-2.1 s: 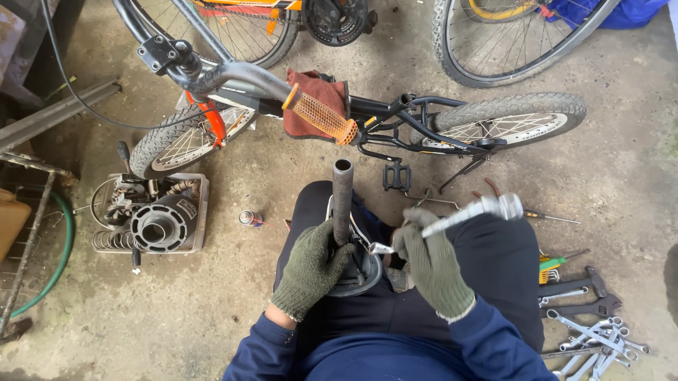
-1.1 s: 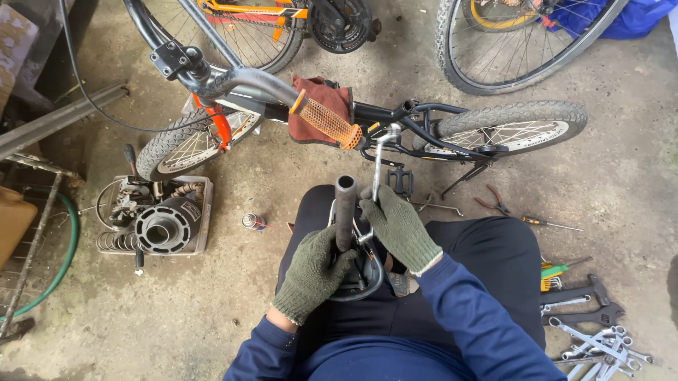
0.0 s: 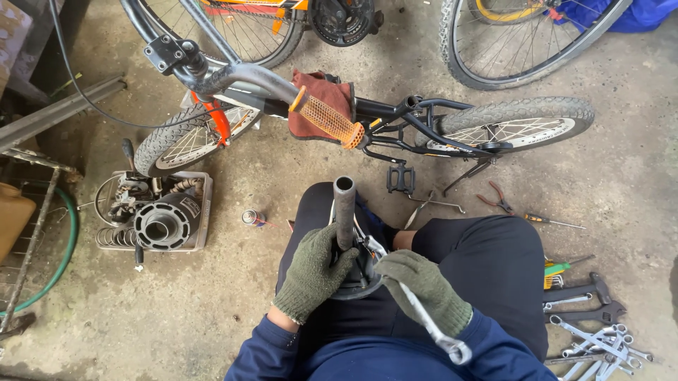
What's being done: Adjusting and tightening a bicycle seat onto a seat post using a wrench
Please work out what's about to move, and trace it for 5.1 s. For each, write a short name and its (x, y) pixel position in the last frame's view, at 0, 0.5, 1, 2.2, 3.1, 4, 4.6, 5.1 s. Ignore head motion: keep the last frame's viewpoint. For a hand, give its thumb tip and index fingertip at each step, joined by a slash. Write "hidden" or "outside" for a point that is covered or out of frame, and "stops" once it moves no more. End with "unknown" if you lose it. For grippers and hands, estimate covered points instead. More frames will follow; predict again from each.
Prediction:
silver offset ring wrench: (413, 302) (413, 198) (373, 179) (443, 255) (421, 215) (414, 193) (403, 304) (425, 235)
dark metal seat post: (344, 214) (344, 215) (347, 219) (350, 226) (367, 201) (363, 199) (363, 195) (372, 219)
left hand: (353, 257)/(348, 230) (362, 248)/(348, 236) (361, 250)/(345, 238) (354, 256)/(351, 234) (361, 253)/(362, 229) (367, 247)/(360, 228) (361, 249)/(361, 223) (358, 235)/(352, 225)
right hand: (381, 278)/(374, 272) (390, 211)/(384, 197) (364, 186)/(363, 190) (411, 240)/(407, 226) (392, 220)/(388, 209) (380, 210)/(370, 213) (374, 273)/(370, 266) (389, 229)/(395, 195)

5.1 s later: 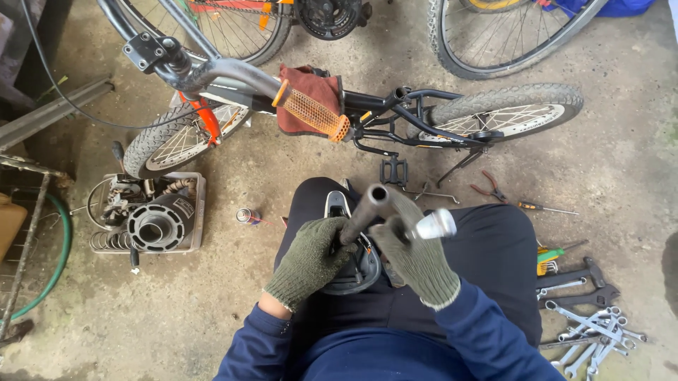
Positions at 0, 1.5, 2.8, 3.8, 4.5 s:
silver offset ring wrench: (413, 230) (368, 209) (500, 152) (407, 184) (514, 135)
left hand: (348, 232)/(342, 222) (355, 252)/(346, 222) (344, 258)/(344, 238) stops
right hand: (377, 225)/(382, 190) (338, 216)/(350, 207) (501, 178)/(529, 134) (455, 192)/(428, 151) (486, 188)/(489, 143)

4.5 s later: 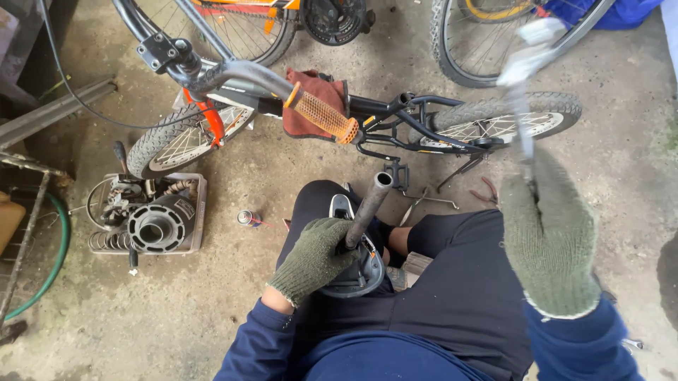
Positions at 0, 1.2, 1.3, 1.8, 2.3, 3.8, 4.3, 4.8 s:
silver offset ring wrench: (525, 138) (439, 222) (433, 234) (426, 252) (448, 244) (408, 190) (407, 288) (424, 280)
dark metal seat post: (367, 211) (355, 203) (358, 213) (360, 211) (360, 208) (363, 215) (356, 198) (352, 194)
left hand: (354, 256)/(355, 238) (357, 247)/(351, 223) (356, 248)/(348, 221) (355, 255)/(354, 236) stops
right hand: (497, 189)/(500, 145) (402, 221)/(404, 206) (397, 226)/(402, 212) (400, 234)/(401, 212) (440, 218)/(422, 210) (381, 205)/(387, 197) (382, 253)/(376, 240) (393, 253)/(388, 234)

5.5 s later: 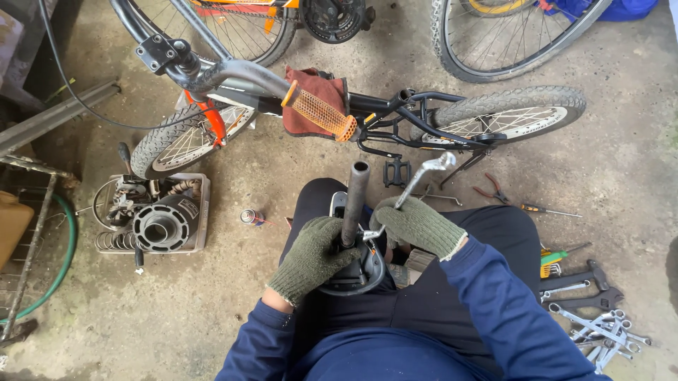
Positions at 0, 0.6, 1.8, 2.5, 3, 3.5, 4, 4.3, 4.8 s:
silver offset ring wrench: (405, 195) (404, 272) (366, 185) (369, 196) (391, 187) (415, 186) (371, 184) (375, 191) (364, 215)
dark metal seat post: (354, 204) (346, 193) (362, 206) (363, 207) (366, 211) (380, 200) (357, 209) (356, 215) (359, 217)
left hand: (355, 256)/(352, 231) (367, 255)/(353, 223) (357, 259)/(361, 224) (355, 259)/(358, 231) (366, 257)/(357, 221) (356, 259)/(354, 221) (358, 256)/(352, 212) (360, 257)/(350, 212) (357, 258)/(352, 218)
right hand: (376, 217)/(372, 211) (370, 249)/(352, 236) (354, 191)/(368, 193) (359, 194)/(370, 182) (365, 197)/(372, 188) (385, 188)/(383, 169) (357, 191)/(356, 177) (349, 197)/(352, 194) (348, 212)/(352, 204)

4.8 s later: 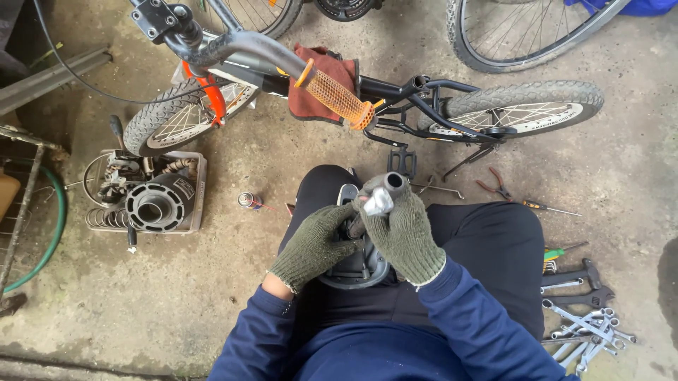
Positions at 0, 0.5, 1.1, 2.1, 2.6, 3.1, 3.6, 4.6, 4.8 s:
silver offset ring wrench: (378, 205) (389, 177) (569, 138) (390, 142) (443, 146) (421, 218) (429, 119) (417, 120) (408, 115)
dark metal seat post: (373, 207) (377, 189) (381, 191) (381, 194) (397, 203) (396, 226) (392, 188) (384, 190) (380, 193)
left hand: (365, 248)/(361, 207) (362, 244)/(360, 221) (365, 242)/(363, 217) (364, 244)/(364, 208) (368, 251)/(370, 214) (364, 246)/(372, 217) (364, 250)/(370, 212) (361, 253)/(365, 217) (363, 258)/(365, 208)
right hand: (361, 201)/(366, 193) (374, 205)/(393, 166) (554, 154)/(559, 131) (390, 179)/(391, 159) (415, 173)/(415, 163) (405, 215)/(410, 215) (407, 130)/(408, 120) (396, 123)/(398, 118) (397, 119)/(396, 110)

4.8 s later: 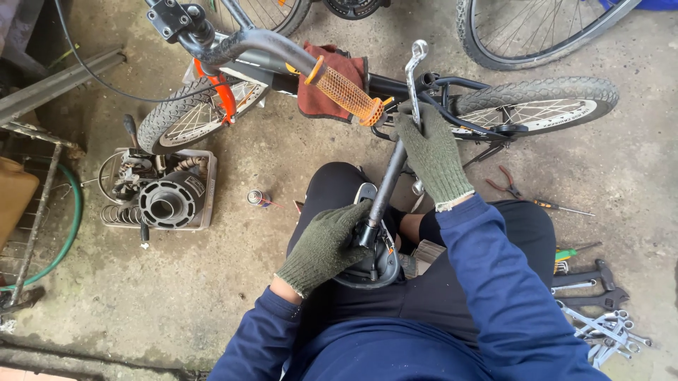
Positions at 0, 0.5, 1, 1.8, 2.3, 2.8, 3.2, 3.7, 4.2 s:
silver offset ring wrench: (415, 112) (399, 141) (377, 174) (390, 190) (383, 199) (362, 219) (373, 219) (376, 215) (399, 234)
bicycle saddle with grey rim: (370, 256) (368, 258) (374, 257) (375, 248) (391, 278) (388, 298) (386, 302) (375, 291) (354, 289)
dark metal seat post: (387, 190) (380, 199) (380, 209) (375, 207) (394, 231) (396, 249) (400, 249) (397, 245) (396, 251)
left hand: (369, 255)/(372, 205) (362, 250)/(374, 209) (371, 241)/(383, 193) (377, 228)/(383, 196) (393, 249)/(399, 215) (390, 267)/(405, 229) (391, 275)/(413, 234) (386, 257)/(401, 216) (381, 255)/(391, 232)
right hand: (404, 116)/(403, 107) (385, 144)/(388, 139) (380, 184)/(386, 205) (392, 208)/(378, 208) (393, 219)/(387, 224) (390, 227)/(385, 235) (401, 207)/(404, 228) (395, 229)/(387, 236) (407, 268)/(413, 250)

